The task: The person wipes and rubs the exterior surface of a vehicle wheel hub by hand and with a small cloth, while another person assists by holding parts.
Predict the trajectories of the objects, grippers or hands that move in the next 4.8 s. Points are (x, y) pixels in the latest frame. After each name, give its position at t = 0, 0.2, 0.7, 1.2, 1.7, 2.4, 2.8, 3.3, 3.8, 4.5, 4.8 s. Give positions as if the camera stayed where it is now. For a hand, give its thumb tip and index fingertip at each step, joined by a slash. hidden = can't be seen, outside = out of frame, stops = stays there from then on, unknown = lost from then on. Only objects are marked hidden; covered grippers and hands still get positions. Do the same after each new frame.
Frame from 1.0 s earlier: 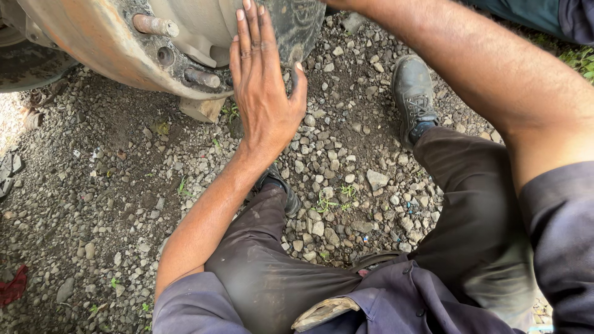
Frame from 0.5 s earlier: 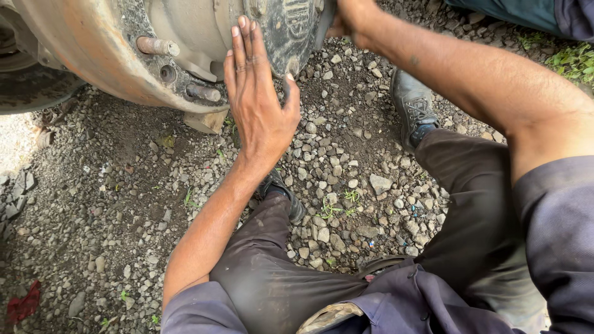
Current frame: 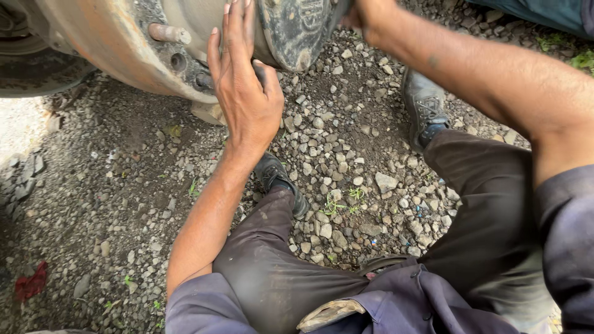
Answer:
small grey cloth: (340, 15) (325, 50) (298, 78) (291, 75) (303, 66) (310, 65) (305, 73) (303, 78) (308, 85) (312, 89) (311, 92)
left hand: (256, 63)/(238, 14) (255, 70)/(237, 21) (263, 66)/(239, 17) (265, 25)/outside (263, 56)/(237, 9) (285, 79)/(256, 39) (284, 79)/(256, 39) (277, 82)/(252, 42) stops
right hand: outside (339, 33)/(325, 46) (314, 66)/(296, 73) (295, 69)/(277, 72) (321, 52)/(307, 60) (326, 47)/(313, 56) (321, 57)/(308, 67) (325, 54)/(312, 64) (319, 63)/(313, 72) (312, 68)/(310, 80) (307, 68)/(307, 78)

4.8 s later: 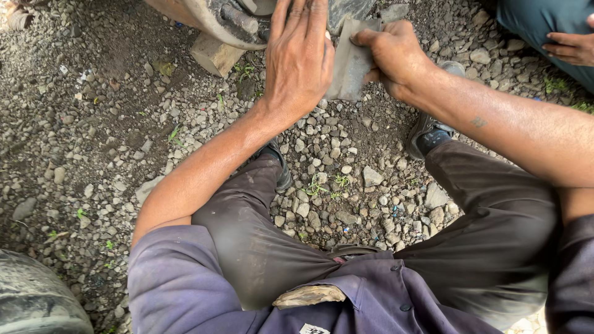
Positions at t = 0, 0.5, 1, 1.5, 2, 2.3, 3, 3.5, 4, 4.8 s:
small grey cloth: (350, 60) (344, 53) (343, 60) (339, 70) (345, 79) (343, 69) (354, 80) (353, 73) (346, 69) (359, 80)
right hand: (356, 33)/(350, 44) (347, 31)/(341, 42) (345, 32)/(344, 41) (344, 48)/(347, 53) (351, 56)/(350, 57) (350, 44)/(352, 47) (354, 52)/(354, 51) (353, 50)/(358, 54) (352, 49)/(360, 51) (359, 48)/(359, 47)

